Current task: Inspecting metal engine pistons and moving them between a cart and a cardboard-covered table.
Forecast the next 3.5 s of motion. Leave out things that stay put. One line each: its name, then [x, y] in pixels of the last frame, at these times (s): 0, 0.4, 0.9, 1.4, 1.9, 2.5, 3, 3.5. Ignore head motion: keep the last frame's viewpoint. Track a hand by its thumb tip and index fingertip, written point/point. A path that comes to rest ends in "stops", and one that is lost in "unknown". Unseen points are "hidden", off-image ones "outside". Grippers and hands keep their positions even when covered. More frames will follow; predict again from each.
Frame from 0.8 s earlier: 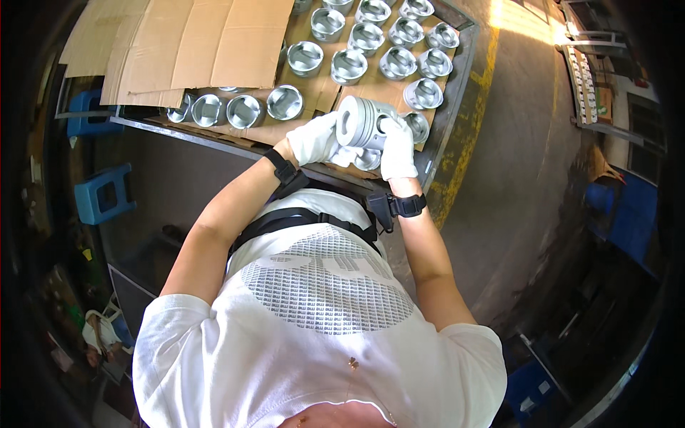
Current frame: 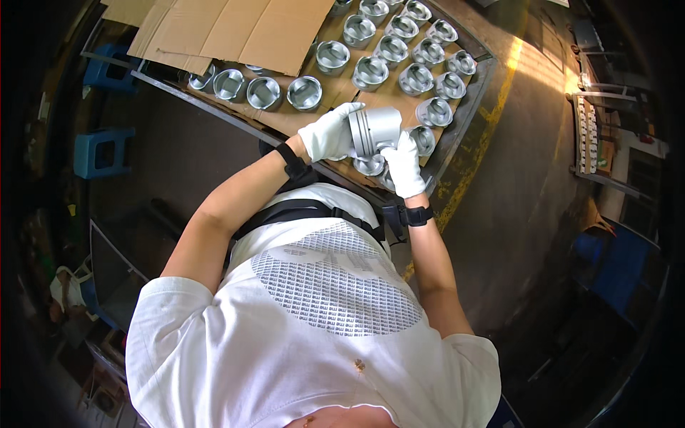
silver metal piston: [375, 131] [373, 128] [365, 123] [365, 126] [339, 103] [369, 127] [390, 117] [393, 112]
left hand: [362, 104]/[380, 121] [357, 101]/[372, 112] [356, 99]/[370, 113] [358, 106]/[367, 116] [317, 77]/[351, 93] [350, 110]/[362, 125] [319, 120]/[332, 132] [304, 117]/[319, 126]
right hand: [379, 150]/[383, 138] [376, 149]/[386, 137] [382, 140]/[382, 140] [389, 109]/[379, 123] [409, 114]/[395, 123] [375, 138]/[375, 141] [401, 122]/[400, 124] [410, 87]/[415, 87]

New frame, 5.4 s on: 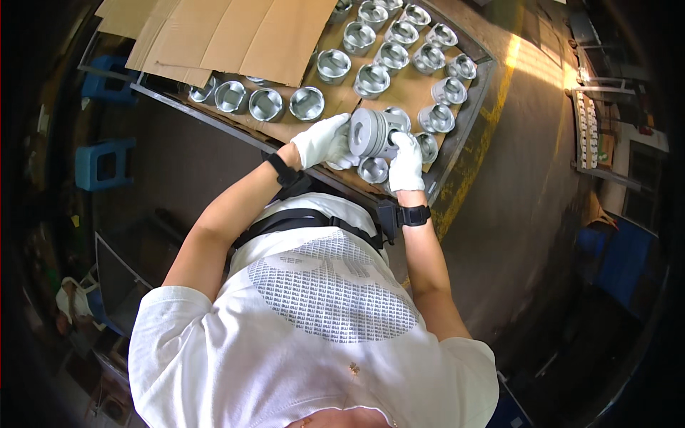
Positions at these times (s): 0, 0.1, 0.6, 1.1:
silver metal piston: [376, 135] [374, 132] [333, 145] [262, 178]
left hand: [349, 119]/[366, 133] [340, 124]/[352, 134] [295, 174]/[314, 153] [248, 229]/[265, 203]
right hand: [394, 135]/[390, 133] [394, 133]/[391, 130] [364, 130]/[357, 127] [295, 148]/[291, 146]

